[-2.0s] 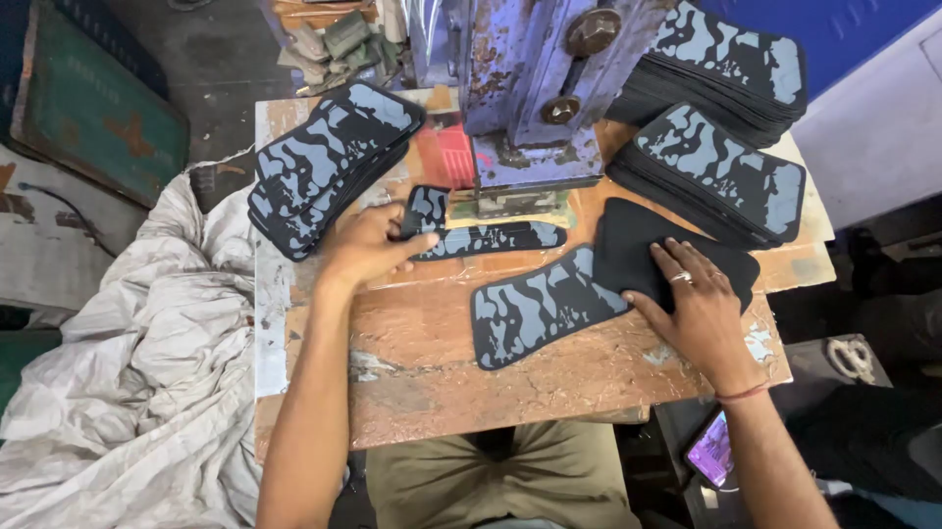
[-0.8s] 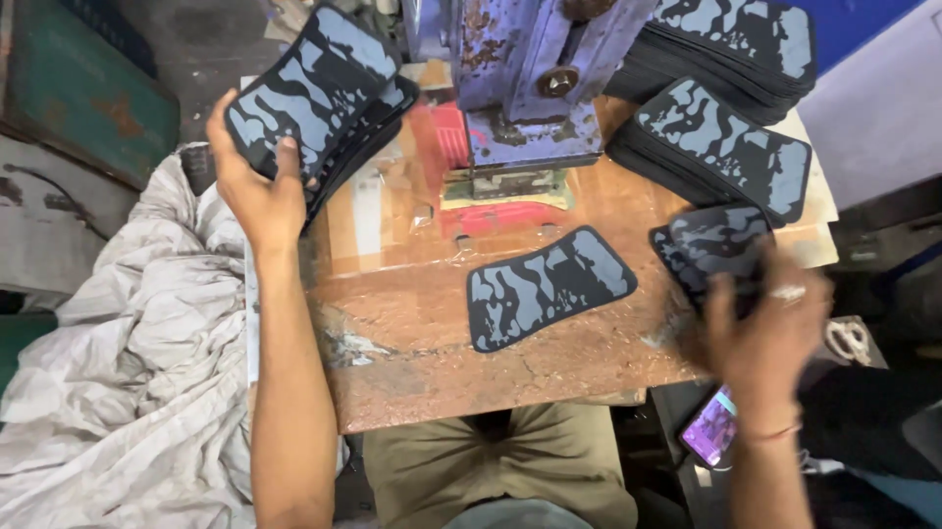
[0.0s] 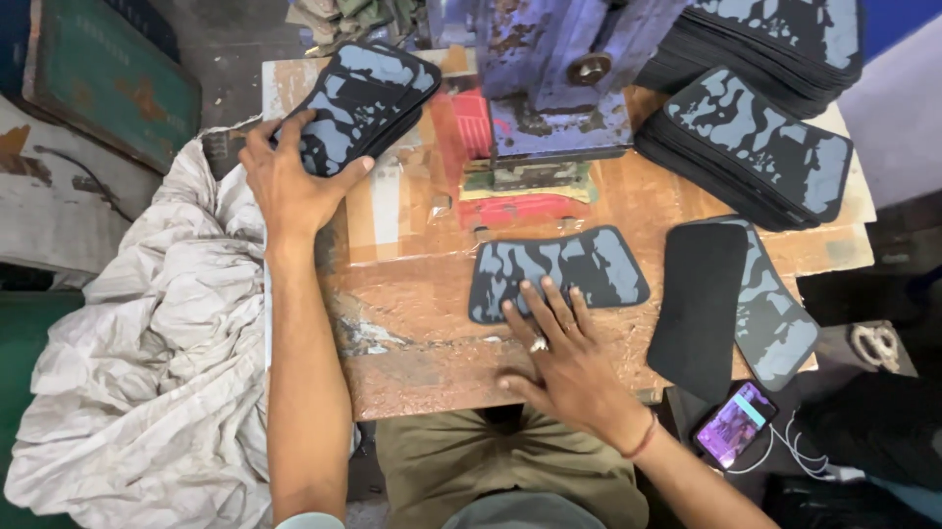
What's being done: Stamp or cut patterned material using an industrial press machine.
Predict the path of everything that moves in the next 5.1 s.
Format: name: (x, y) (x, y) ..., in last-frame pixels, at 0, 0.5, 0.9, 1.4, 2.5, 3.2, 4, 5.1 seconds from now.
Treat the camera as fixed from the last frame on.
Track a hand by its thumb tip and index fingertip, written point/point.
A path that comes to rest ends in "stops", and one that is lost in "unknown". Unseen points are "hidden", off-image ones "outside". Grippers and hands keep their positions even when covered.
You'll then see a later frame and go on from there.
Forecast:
camouflage fabric panel: (350, 106) (341, 101) (301, 113) (301, 113) (301, 113) hidden hidden hidden
camouflage fabric panel: (558, 273) (544, 196) (536, 192) (536, 192) (538, 192) (367, 74) (366, 71) (324, 121)
camouflage fabric panel with black back: (699, 309) (699, 309) (699, 309) (700, 296) (549, 307) (538, 193) (539, 195) (547, 190)
camouflage fabric panel: (768, 310) (768, 310) (768, 310) (768, 310) (768, 310) (768, 310) (768, 310) (556, 279)
left hand: (367, 166)/(309, 114) (373, 164)/(320, 113) (371, 172)/(300, 96) (370, 171)/(314, 111) (468, 211)/(455, 189) (296, 118)/(284, 89) (301, 126)/(279, 93) (479, 209)/(468, 182)
right hand: (500, 377)/(507, 307) (468, 282)/(483, 214) (511, 355)/(517, 294) (671, 306)/(746, 266) (484, 403)/(495, 333) (463, 275)/(478, 209) (629, 302)/(652, 267) (507, 345)/(519, 286)

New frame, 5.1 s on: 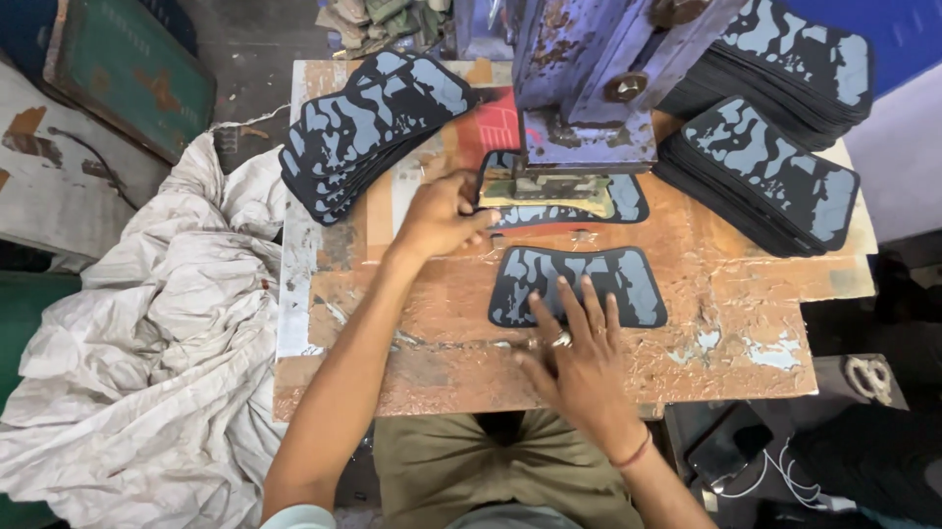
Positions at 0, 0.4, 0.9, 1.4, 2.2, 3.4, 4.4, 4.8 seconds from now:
camouflage fabric panel with black back: (564, 204) (455, 127) (406, 71) (406, 72) (380, 114) hidden hidden hidden
camouflage fabric panel: (577, 288) (565, 216) (553, 205) (553, 205) (553, 205) (399, 76) (388, 84) (386, 106)
camouflage fabric panel: (770, 169) (770, 169) (770, 169) (770, 169) (576, 292) (553, 202) (557, 209) (557, 209)
camouflage fabric panel: hidden hidden hidden hidden (768, 169) (768, 169) (762, 151) (592, 298)
left hand: (497, 219)/(486, 192) (401, 143)/(401, 134) (331, 113)/(328, 92) (334, 116)/(329, 93) (434, 165)/(413, 133) (327, 111)/(325, 88) (323, 122)/(316, 98) (370, 118)/(343, 83)
right hand: (518, 354)/(532, 295) (497, 307)/(508, 238) (503, 311)/(511, 246) (552, 343)/(558, 291) (547, 331)/(565, 299) (475, 280)/(496, 219) (780, 171)/(795, 148) (576, 340)/(598, 291)

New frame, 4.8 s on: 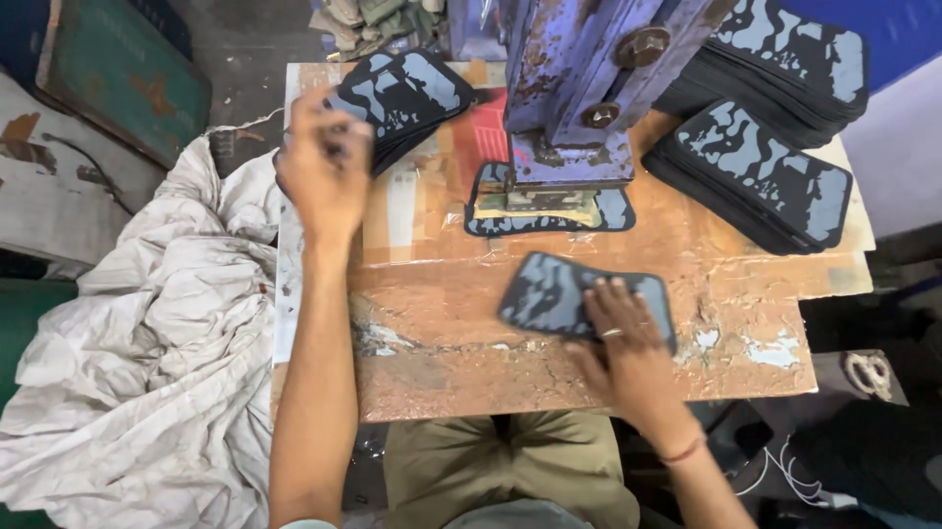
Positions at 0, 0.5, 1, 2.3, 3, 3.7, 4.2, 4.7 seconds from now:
camouflage fabric panel: (549, 210) (555, 207) (420, 107) (366, 111) (366, 111) (366, 111) hidden hidden
camouflage fabric panel: (586, 301) (552, 299) (551, 199) (543, 214) (547, 209) (405, 110) (364, 98) (374, 107)
camouflage fabric panel: (762, 169) (762, 169) (762, 169) (711, 207) (563, 303) (550, 215) (559, 215) (559, 215)
left hand: (359, 125)/(331, 91) (485, 224)/(476, 206) (346, 123)/(351, 112) (288, 146)/(245, 91) (476, 231)/(455, 180) (324, 120)/(331, 110) (299, 133)/(292, 117) (314, 151)/(278, 122)
right hand: (571, 343)/(591, 294) (499, 360)/(522, 299) (487, 276)/(502, 211) (710, 240)/(707, 206) (538, 332)/(548, 300) (479, 284)/(496, 219) (504, 361)/(511, 302) (690, 223)/(743, 170)

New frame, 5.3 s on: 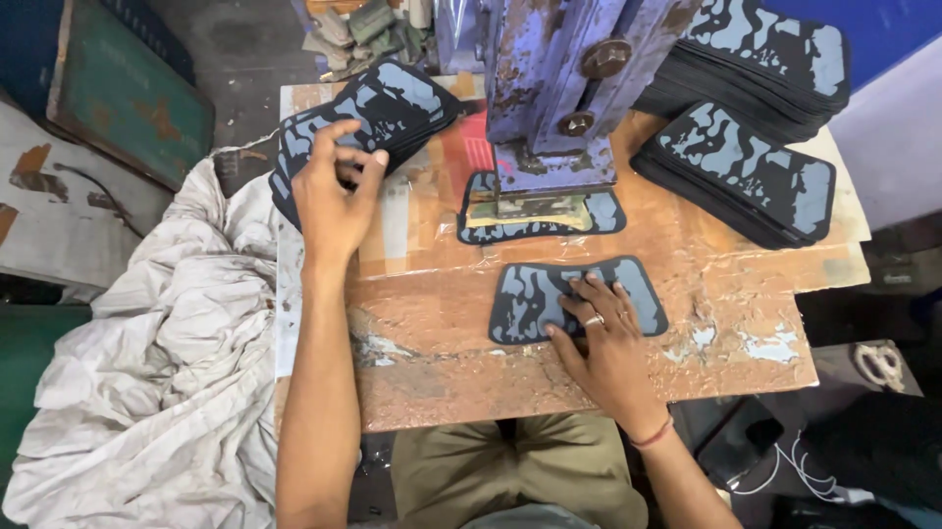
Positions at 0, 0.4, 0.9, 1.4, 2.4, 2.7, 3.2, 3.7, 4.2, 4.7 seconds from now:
camouflage fabric panel: (540, 217) (540, 217) (540, 217) (540, 217) (540, 217) (545, 211) (520, 236) (337, 60) (366, 112) (365, 110)
camouflage fabric panel: (578, 300) (573, 300) (597, 296) (590, 289) (572, 296) (575, 302) (571, 307) (539, 200) (539, 220) (539, 220)
left hand: (382, 155)/(353, 125) (383, 155)/(357, 119) (334, 219)/(290, 149) (359, 297)/(340, 254) (436, 225)/(387, 152) (484, 239)/(466, 211) (458, 241)/(457, 222) (275, 118)/(277, 111) (315, 118)/(255, 96) (382, 173)/(327, 124)
right hand: (549, 330)/(564, 301) (552, 331)/(563, 302) (580, 327)/(588, 295) (567, 316)/(578, 289) (548, 326)/(558, 297) (551, 332)/(560, 302) (506, 383)/(521, 323) (469, 274)/(481, 208) (507, 343)/(512, 284) (529, 369)/(535, 316)

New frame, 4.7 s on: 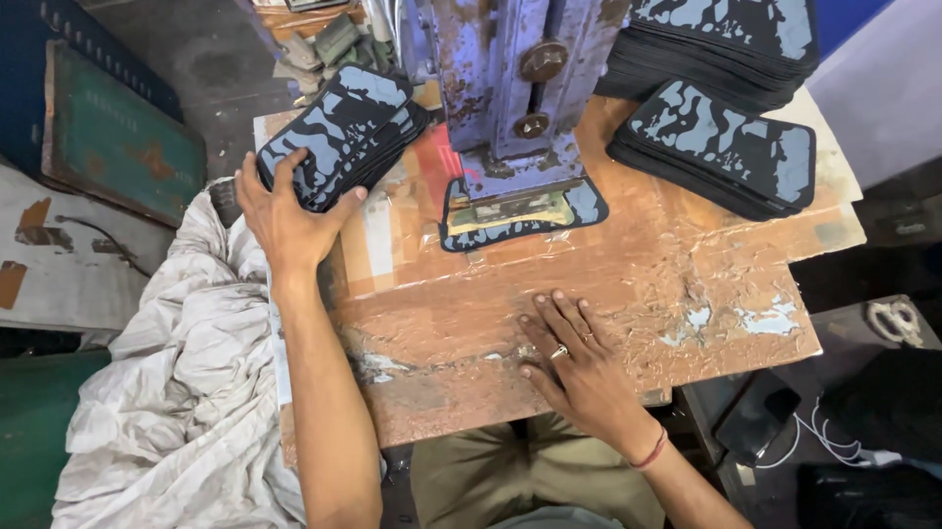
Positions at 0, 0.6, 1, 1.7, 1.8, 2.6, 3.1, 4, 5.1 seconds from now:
camouflage fabric panel: (333, 134) (316, 149) (316, 149) (316, 149) (316, 149) hidden hidden hidden hidden
camouflage fabric panel: (524, 217) (524, 217) (524, 217) (421, 194) (403, 165) (333, 135) (326, 133) (321, 144) hidden
camouflage fabric panel: (723, 141) (605, 242) (545, 301) (541, 296) (526, 250) (520, 222) (520, 222) (522, 221) (336, 135)
camouflage fabric panel: hidden (707, 146) (707, 146) (707, 146) (707, 146) (707, 146) (707, 146) (552, 304) (522, 219)
left hand: (359, 192)/(299, 152) (344, 193)/(285, 171) (429, 212)/(403, 180) (402, 219)/(405, 207) (365, 189)/(364, 188) (290, 185)/(282, 168) (285, 183)/(271, 172) (449, 248)/(423, 195) (293, 191)/(275, 177)
right hand: (525, 370)/(524, 316) (643, 280)/(637, 257) (533, 329)/(541, 297) (496, 404)/(497, 329) (488, 354)/(491, 304) (507, 381)/(506, 323) (644, 248)/(658, 188) (532, 336)/(542, 310) (459, 302)/(467, 242)

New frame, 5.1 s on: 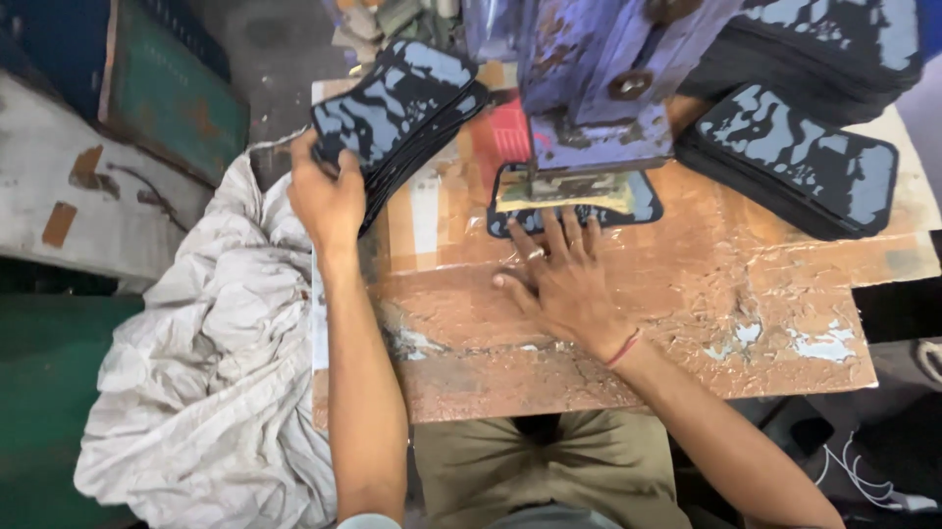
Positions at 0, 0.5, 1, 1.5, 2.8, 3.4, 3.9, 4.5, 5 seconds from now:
camouflage fabric panel: (574, 206) (571, 213) (571, 213) (571, 213) (417, 109) (395, 84) (387, 97) (383, 110) (383, 110)
camouflage fabric panel: (796, 151) (796, 151) (791, 145) (606, 295) (578, 205) (571, 211) (571, 211) (571, 211) (582, 203)
camouflage fabric panel: hidden hidden hidden (789, 150) (789, 150) (789, 150) (792, 152) (598, 290) (599, 295)
left hand: (343, 156)/(326, 140) (393, 160)/(352, 126) (395, 166)/(356, 131) (419, 147)/(389, 119) (376, 144)/(372, 130) (349, 134)/(336, 110) (349, 143)/(335, 122) (449, 175)/(432, 133) (514, 223)/(510, 190)
right hand: (499, 284)/(513, 225) (543, 367)/(551, 309) (756, 187)/(845, 123) (581, 336)/(601, 296) (508, 278)/(521, 215) (555, 365)/(564, 306) (745, 203)/(825, 140) (567, 318)/(576, 285) (550, 356)/(561, 301)

